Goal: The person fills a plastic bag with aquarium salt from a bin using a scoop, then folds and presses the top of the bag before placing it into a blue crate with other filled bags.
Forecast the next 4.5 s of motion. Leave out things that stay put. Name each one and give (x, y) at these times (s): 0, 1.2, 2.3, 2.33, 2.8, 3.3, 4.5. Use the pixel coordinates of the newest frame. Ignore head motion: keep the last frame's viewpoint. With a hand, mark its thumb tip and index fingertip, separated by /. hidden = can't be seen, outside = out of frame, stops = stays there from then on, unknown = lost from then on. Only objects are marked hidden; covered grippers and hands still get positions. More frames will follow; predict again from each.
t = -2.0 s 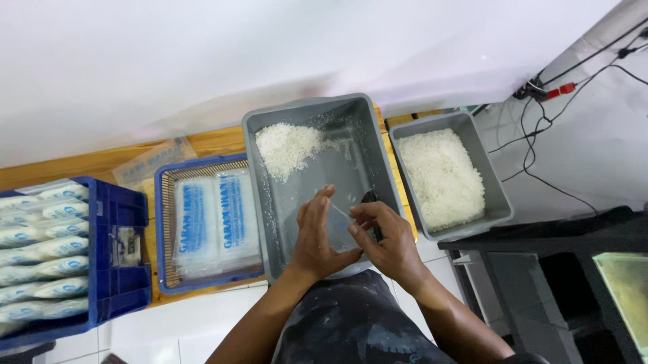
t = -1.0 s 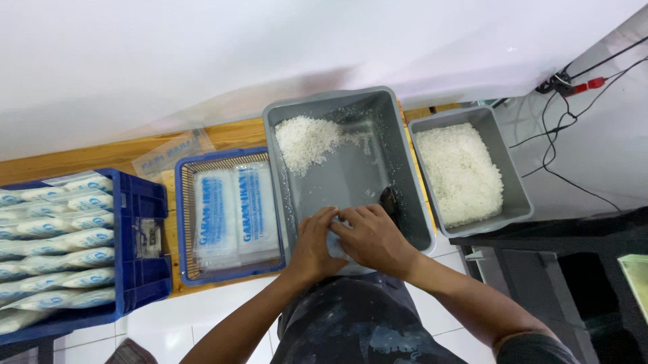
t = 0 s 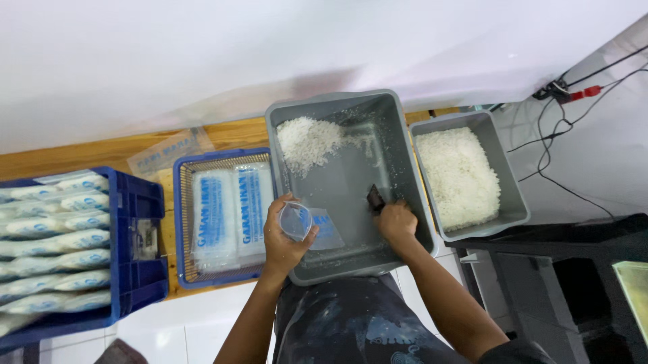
clear plastic bag with blue print: (308, 225) (296, 207) (299, 222) (299, 222) (302, 226) (303, 214) (310, 194)
small black scoop: (377, 199) (341, 237) (369, 200) (370, 203) (378, 181) (372, 135) (350, 138)
left hand: (319, 231)/(290, 201) (303, 212)/(269, 184) (306, 225)/(270, 201) (306, 225)/(270, 201) (308, 231)/(272, 208) (314, 218)/(284, 196) (326, 211)/(309, 186)
right hand: (378, 222)/(393, 216) (342, 238)/(347, 238) (382, 216)/(379, 207) (384, 221)/(379, 211) (393, 210)/(387, 201) (378, 159)/(382, 149) (368, 161)/(368, 157)

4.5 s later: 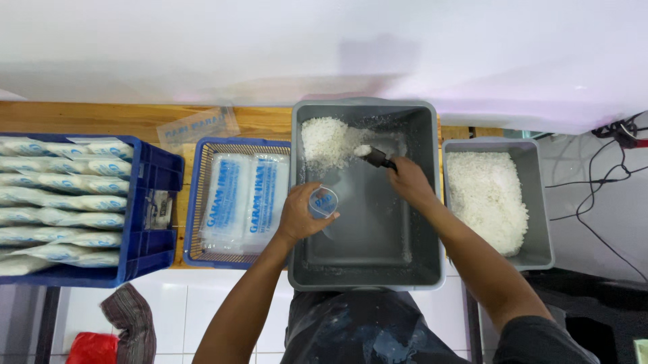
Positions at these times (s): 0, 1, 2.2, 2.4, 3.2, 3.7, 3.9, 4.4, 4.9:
small black scoop: (375, 157) (330, 210) (347, 146) (362, 152) (327, 194) (378, 165) (375, 167) (351, 157) (364, 177)
right hand: (391, 175)/(392, 170) (350, 214)/(351, 210) (360, 156)/(364, 153) (378, 169)/(379, 162) (345, 202)/(347, 195) (397, 181)/(400, 171) (387, 180)/(395, 177) (363, 170)/(367, 167) (385, 183)/(391, 175)

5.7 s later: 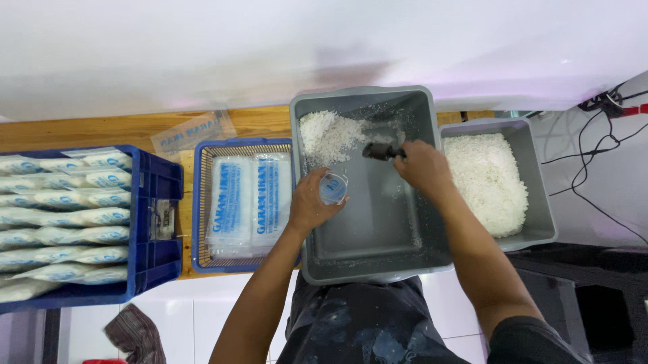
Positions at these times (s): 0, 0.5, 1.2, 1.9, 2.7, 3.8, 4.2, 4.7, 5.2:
small black scoop: (380, 152) (326, 149) (374, 157) (361, 161) (351, 130) (343, 177) (371, 148) (340, 144) (365, 146)
right hand: (397, 163)/(404, 159) (337, 161)/(343, 161) (397, 162)/(398, 151) (385, 167)/(390, 163) (363, 140)/(366, 135) (360, 186)/(363, 179) (395, 164)/(395, 155) (349, 156)/(357, 155) (385, 157)/(386, 150)

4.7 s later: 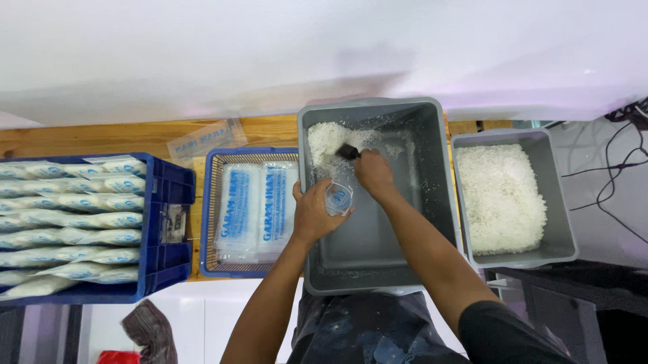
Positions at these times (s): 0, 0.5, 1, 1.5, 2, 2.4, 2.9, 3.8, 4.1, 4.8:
small black scoop: (348, 153) (374, 155) (358, 185) (366, 172) (386, 151) (357, 141) (385, 155) (374, 161) (390, 149) (372, 148)
right hand: (358, 164)/(365, 163) (393, 167)/(394, 160) (375, 187)/(382, 183) (387, 178)/(393, 173) (402, 163)/(407, 159) (372, 151)/(375, 146) (409, 162)/(405, 155) (401, 170)/(402, 163) (402, 156)/(408, 153) (387, 155)/(386, 150)

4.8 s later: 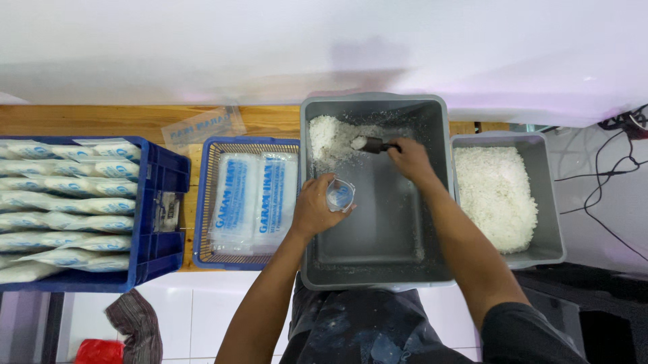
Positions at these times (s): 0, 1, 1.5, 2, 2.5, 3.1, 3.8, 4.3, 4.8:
small black scoop: (373, 145) (379, 151) (388, 128) (368, 136) (379, 166) (366, 168) (347, 142) (382, 149) (350, 190)
right hand: (388, 153)/(387, 147) (401, 165)/(407, 157) (400, 137)/(407, 130) (381, 144)/(383, 137) (404, 167)/(401, 159) (387, 176)/(394, 170) (357, 152)/(360, 149) (406, 157)/(403, 150) (368, 201)/(373, 193)

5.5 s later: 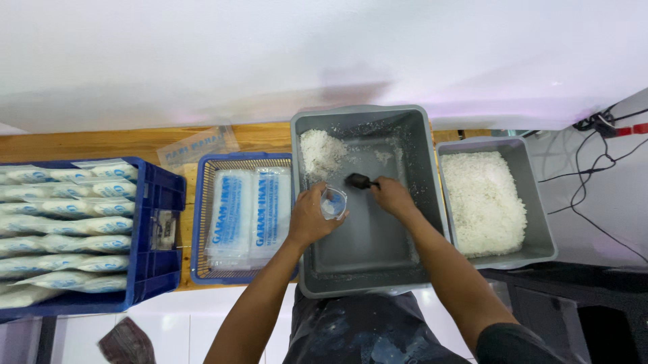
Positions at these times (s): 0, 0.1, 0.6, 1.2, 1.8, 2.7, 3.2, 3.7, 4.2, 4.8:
small black scoop: (359, 181) (346, 173) (342, 164) (358, 183) (381, 154) (348, 148) (369, 167) (341, 191) (380, 165) (333, 161)
right hand: (372, 192)/(376, 188) (358, 187)/(361, 184) (355, 173)/(355, 169) (376, 183)/(376, 177) (407, 161)/(405, 150) (362, 157)/(364, 152) (393, 169)/(387, 158) (361, 191)/(356, 188) (397, 173)/(401, 164) (346, 170)/(347, 164)

